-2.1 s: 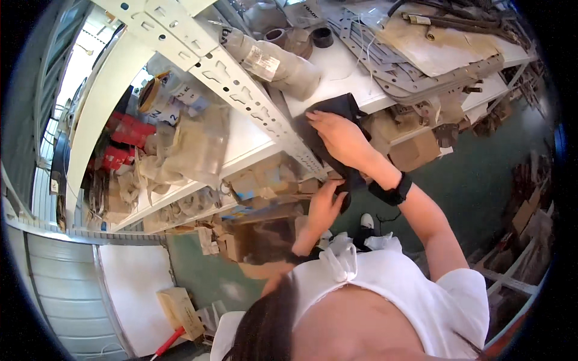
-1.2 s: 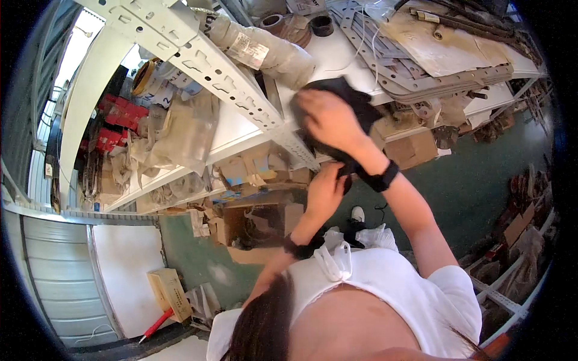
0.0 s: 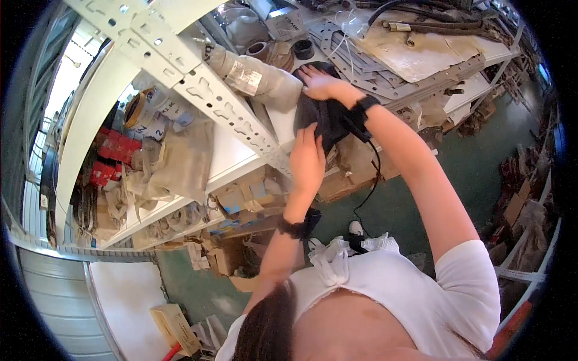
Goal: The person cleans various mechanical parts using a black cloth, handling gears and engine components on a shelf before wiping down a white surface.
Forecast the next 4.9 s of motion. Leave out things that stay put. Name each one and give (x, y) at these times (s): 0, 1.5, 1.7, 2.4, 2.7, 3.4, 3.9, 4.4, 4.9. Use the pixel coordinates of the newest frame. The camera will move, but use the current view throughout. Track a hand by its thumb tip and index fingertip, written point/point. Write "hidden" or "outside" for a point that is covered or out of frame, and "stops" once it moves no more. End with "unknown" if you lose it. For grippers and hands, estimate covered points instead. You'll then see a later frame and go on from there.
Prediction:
black cloth: (322, 108) (298, 150) (332, 143) (284, 283) (279, 321) (232, 345) outside outside outside
left hand: (318, 141)/(315, 129) (305, 214)/(295, 214) (329, 209)/(322, 206) (278, 301)/(275, 301) (268, 338)/(263, 336) (234, 360)/outside outside outside outside
right hand: (303, 92)/(301, 74) (296, 144)/(287, 133) (330, 126)/(320, 114) (294, 266)/(291, 259) (280, 309)/(278, 303) (225, 332)/(226, 325) (192, 355)/(192, 352) outside outside

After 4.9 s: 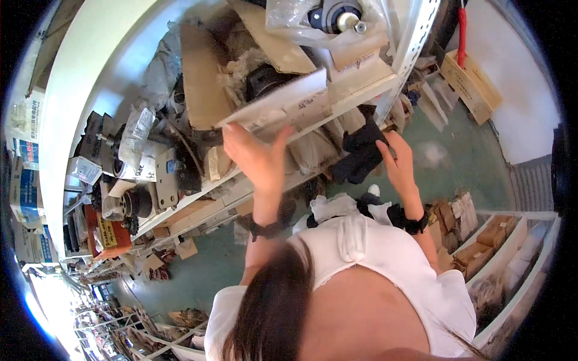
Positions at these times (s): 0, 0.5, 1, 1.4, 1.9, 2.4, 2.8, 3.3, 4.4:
black cloth: (361, 151) (309, 140) (311, 131) (352, 114) (295, 124) (380, 97) (334, 123) (336, 117) (330, 108)
open white cardboard box with a mechanical part: (260, 86) (259, 80) (256, 47) (257, 57) stops
left hand: (291, 127)/(224, 121) (292, 124)/(236, 120) (274, 91)/(221, 66) (330, 146)/(316, 124) (319, 158)/(301, 140) (386, 125)/(374, 107) (333, 160)/(320, 142) (346, 153)/(333, 139) (341, 144)/(330, 132)
right hand: (377, 144)/(381, 138) (312, 127)/(318, 121) (320, 102)/(321, 94) (349, 99)/(350, 89) (292, 143)/(286, 122) (379, 86)/(378, 72) (324, 128)/(320, 109) (332, 124)/(328, 105) (323, 105)/(325, 90)

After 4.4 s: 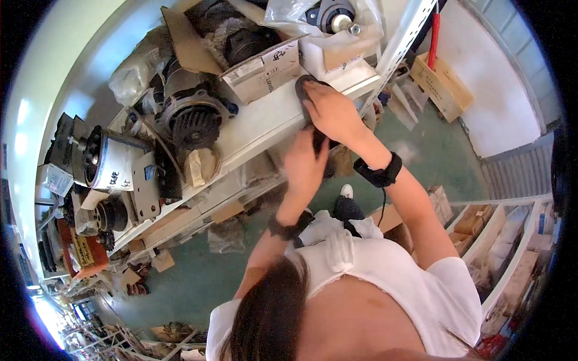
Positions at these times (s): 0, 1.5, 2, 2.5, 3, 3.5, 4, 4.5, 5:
black cloth: (312, 108) (311, 113) (275, 143) (291, 144) (252, 150) (338, 115) (344, 112) (290, 127) (326, 126)
left hand: (324, 144)/(312, 132) (330, 139)/(320, 129) (270, 180)/(259, 172) (307, 174)/(297, 162) (256, 190)/(246, 183) (338, 140)/(330, 128) (336, 138)/(328, 125) (290, 170)/(281, 159) (323, 146)/(313, 135)
right hand: (306, 106)/(308, 90) (315, 102)/(311, 87) (251, 144)/(243, 129) (298, 136)/(288, 121) (242, 162)/(234, 144) (333, 104)/(329, 86) (343, 98)/(341, 82) (282, 133)/(277, 116) (307, 101)/(308, 87)

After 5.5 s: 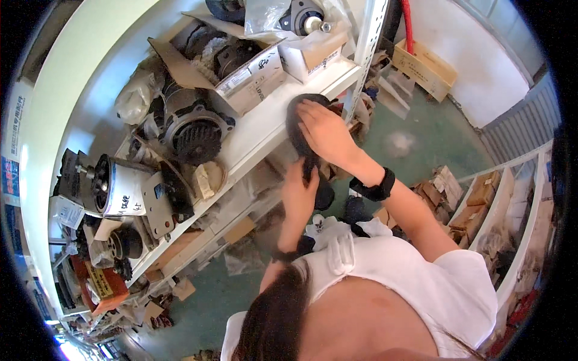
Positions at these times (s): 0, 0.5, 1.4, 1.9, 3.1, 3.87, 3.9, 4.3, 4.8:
black cloth: (307, 137) (303, 120) (273, 152) (342, 122) (313, 119) (324, 109) (317, 115) (281, 137) (333, 104)
left hand: (314, 169)/(303, 159) (314, 157)/(302, 147) (273, 195)/(266, 191) (331, 140)/(323, 133) (322, 157)/(316, 149) (315, 152)/(310, 142) (311, 159)/(305, 149) (288, 186)/(279, 180) (338, 139)/(331, 130)
right hand: (302, 125)/(301, 111) (294, 132)/(288, 106) (260, 171)/(250, 151) (330, 98)/(329, 78) (309, 115)/(307, 96) (316, 105)/(311, 92) (307, 113)/(303, 100) (268, 152)/(262, 136) (328, 85)/(330, 74)

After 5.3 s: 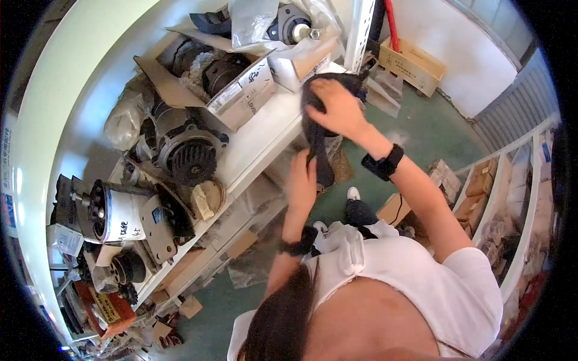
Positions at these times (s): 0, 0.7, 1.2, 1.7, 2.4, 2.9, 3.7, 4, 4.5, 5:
black cloth: (322, 119) (299, 161) (402, 107) (452, 131) (458, 96) (476, 84) (501, 105) (507, 110) (518, 125) (528, 145)
left hand: (313, 162)/(306, 154) (288, 194)/(274, 190) (383, 127)/(385, 118) (439, 123)/(443, 120) (453, 80)/(456, 79) (472, 79)/(475, 79) (505, 99)/(507, 100) (509, 102)/(511, 104) (516, 116)/(518, 118) (528, 139)/(528, 141)
right hand: (311, 110)/(313, 89) (296, 156)/(286, 141) (419, 111)/(418, 100) (457, 138)/(456, 135) (462, 116)/(463, 114) (472, 135)/(472, 141) (497, 111)/(500, 114) (505, 116)/(507, 120) (518, 131)/(521, 135) (528, 147)/(530, 151)

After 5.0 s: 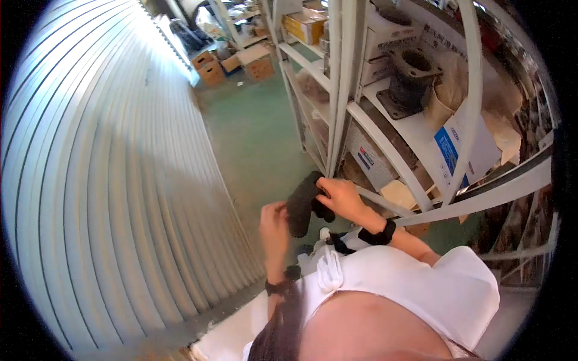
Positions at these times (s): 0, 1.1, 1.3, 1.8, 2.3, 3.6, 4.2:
black cloth: (306, 202) (351, 129) (366, 150) (403, 208) (380, 200) (327, 167) (314, 133)
left hand: (284, 212)/(283, 207) (347, 133)/(350, 128) (365, 152)/(370, 148) (369, 199)/(376, 193) (345, 214)/(351, 202) (301, 156)/(297, 154) (308, 141)/(295, 108)
right hand: (319, 199)/(322, 188) (363, 131)/(368, 124) (381, 161)/(388, 153) (409, 218)/(417, 216) (391, 215)/(399, 207) (351, 172)/(350, 165) (335, 132)/(334, 135)

